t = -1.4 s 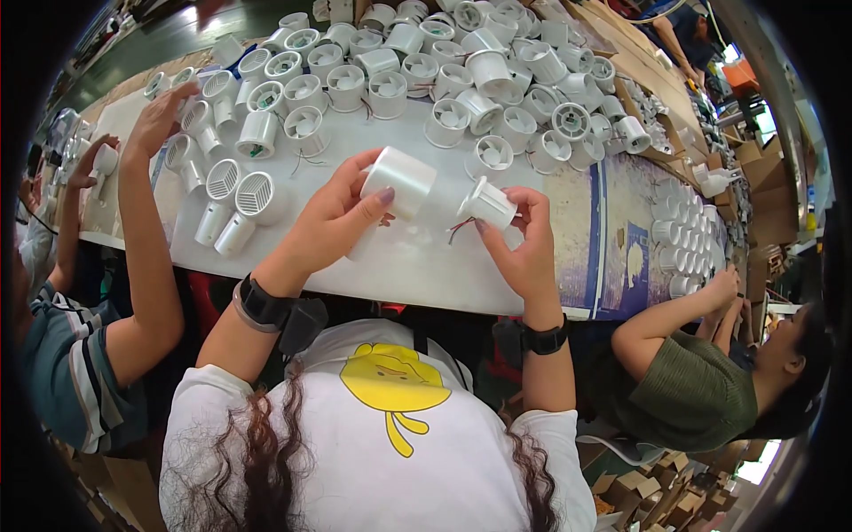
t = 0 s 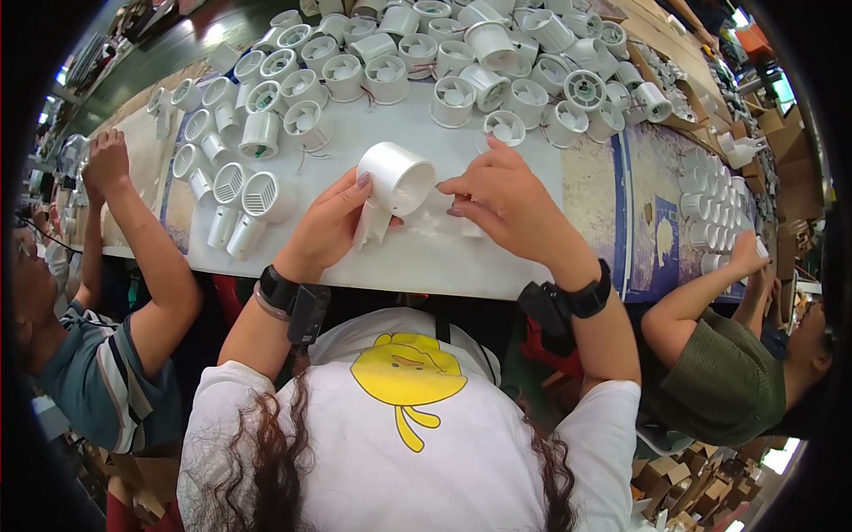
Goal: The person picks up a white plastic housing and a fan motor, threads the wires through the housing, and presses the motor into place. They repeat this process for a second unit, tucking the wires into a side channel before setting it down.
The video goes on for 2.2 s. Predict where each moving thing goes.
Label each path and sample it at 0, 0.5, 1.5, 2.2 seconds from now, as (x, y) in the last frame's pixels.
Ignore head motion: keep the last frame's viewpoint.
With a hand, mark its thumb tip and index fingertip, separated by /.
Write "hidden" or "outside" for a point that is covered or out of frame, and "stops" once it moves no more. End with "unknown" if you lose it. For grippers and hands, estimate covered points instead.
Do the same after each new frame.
white plastic fan housing: (394, 182) (401, 177) (421, 170) (413, 170)
white fan motor with wires: (465, 219) (454, 221) (432, 223) (431, 218)
left hand: (364, 178)/(395, 164) (365, 172)/(395, 155) (404, 195)/(404, 146) (399, 195)/(400, 146)
right hand: (459, 219)/(452, 209) (430, 198)/(427, 190) (429, 207)/(423, 196) (444, 199)/(455, 174)

